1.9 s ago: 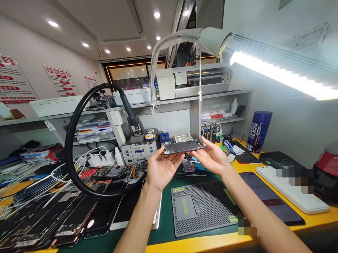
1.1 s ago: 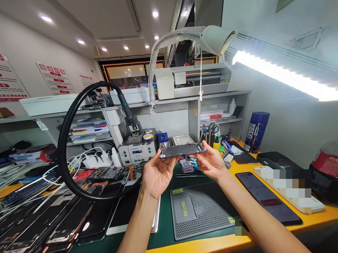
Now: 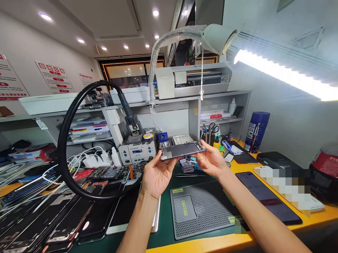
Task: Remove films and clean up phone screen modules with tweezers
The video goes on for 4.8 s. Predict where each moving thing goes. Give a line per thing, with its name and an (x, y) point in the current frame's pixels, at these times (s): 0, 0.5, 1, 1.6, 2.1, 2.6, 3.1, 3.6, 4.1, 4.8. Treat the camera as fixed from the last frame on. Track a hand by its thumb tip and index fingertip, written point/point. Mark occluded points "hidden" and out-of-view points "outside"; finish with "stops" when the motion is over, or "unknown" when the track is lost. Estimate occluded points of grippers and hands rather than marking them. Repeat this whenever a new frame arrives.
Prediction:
phone screen module: (182, 150) (183, 150) (182, 151) (171, 154) (166, 154) (168, 159) (170, 165) (169, 165) (167, 164) (170, 166)
left hand: (162, 153)/(168, 146) (162, 153)/(167, 147) (162, 153)/(163, 149) (174, 157)/(171, 147) (165, 154)/(167, 150) (168, 159)/(168, 152) (170, 168)/(168, 157) (172, 168)/(168, 157) (165, 166)/(169, 160) (169, 166)/(169, 160)
right hand: (199, 142)/(190, 146) (198, 140)/(192, 140) (199, 141)/(192, 142) (190, 147)/(185, 148) (187, 159)/(186, 147) (196, 160)/(190, 156) (200, 164)/(197, 166) (198, 162)/(200, 160) (194, 163)/(195, 158) (194, 167)/(195, 168)

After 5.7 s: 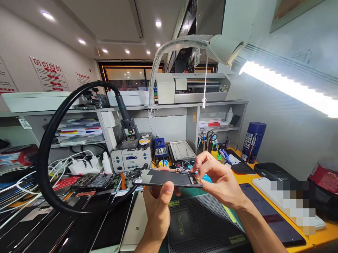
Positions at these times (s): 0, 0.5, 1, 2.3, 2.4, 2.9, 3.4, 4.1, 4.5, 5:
phone screen module: (168, 178) (169, 180) (167, 179) (165, 172) (165, 172) (170, 172) (172, 173) (158, 160) (157, 161) (164, 162)
metal tweezers: hidden hidden hidden hidden hidden hidden hidden (189, 187) (202, 175) (182, 165)
left hand: (167, 181)/(166, 171) (168, 183)/(164, 171) (169, 183)/(165, 171) (162, 175)/(166, 167) (162, 174)/(166, 166) (155, 167)/(174, 167) (160, 164)/(184, 170) (152, 155)/(173, 151) (149, 156)/(175, 152) (151, 157)/(175, 153)
right hand: (196, 178)/(201, 183) (193, 180)/(196, 173) (193, 180)/(197, 178) (193, 170)/(186, 159) (194, 169)/(187, 158) (188, 178)/(184, 169) (184, 183)/(182, 177) (193, 182)/(191, 176) (203, 175)/(210, 179) (185, 166)/(194, 174)

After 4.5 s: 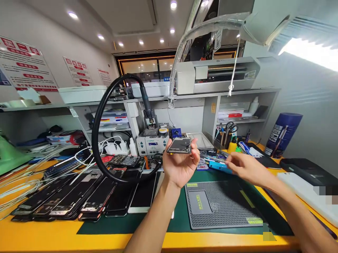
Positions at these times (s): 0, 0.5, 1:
phone screen module: (180, 145) (187, 147) (188, 147)
metal tweezers: (222, 162) (208, 147) (202, 149)
right hand: (223, 162)/(229, 167) (212, 147)/(218, 156) (212, 148)/(216, 158)

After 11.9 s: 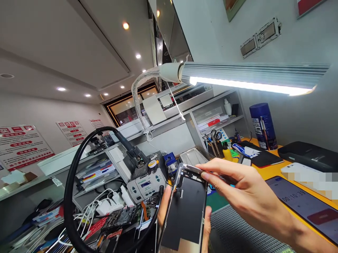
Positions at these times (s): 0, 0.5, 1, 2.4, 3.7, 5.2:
phone screen module: (185, 214) (186, 219) (184, 217) (187, 219) stops
metal tweezers: (205, 173) (202, 179) (206, 169) (201, 182) stops
left hand: (193, 206)/(161, 189) (161, 190)/(201, 204) (168, 194)/(201, 199) (171, 210)/(191, 200) (165, 214)/(185, 198) (171, 210)/(188, 200)
right hand: (202, 174)/(194, 174) (204, 182)/(192, 180) (208, 176)/(198, 171) (214, 190)/(196, 186) (215, 192)/(196, 187) (216, 192)/(199, 188)

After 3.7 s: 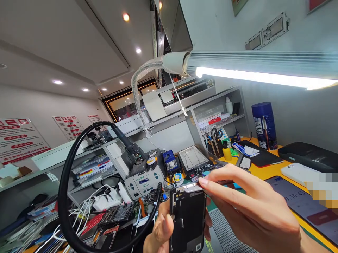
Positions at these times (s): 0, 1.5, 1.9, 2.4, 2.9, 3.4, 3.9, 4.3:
phone screen module: (187, 221) (188, 222) (188, 221) (189, 221) (185, 216) (166, 195) (164, 194) (160, 195)
metal tweezers: (203, 183) (205, 183) (206, 181) (204, 181) (203, 173) (189, 205) (185, 213) (185, 193)
left hand: (165, 214)/(185, 198) (171, 210)/(189, 199) (170, 211)/(184, 196) (171, 212)/(189, 199) (170, 199)/(192, 192) (153, 180)/(174, 172) (149, 180)/(168, 172) (146, 183)/(165, 173)
right hand: (219, 192)/(199, 186) (219, 192)/(202, 187) (218, 189)/(201, 185) (218, 189)/(202, 186) (217, 181)/(203, 177) (196, 206)/(184, 208) (190, 216)/(185, 221) (186, 209)/(188, 210)

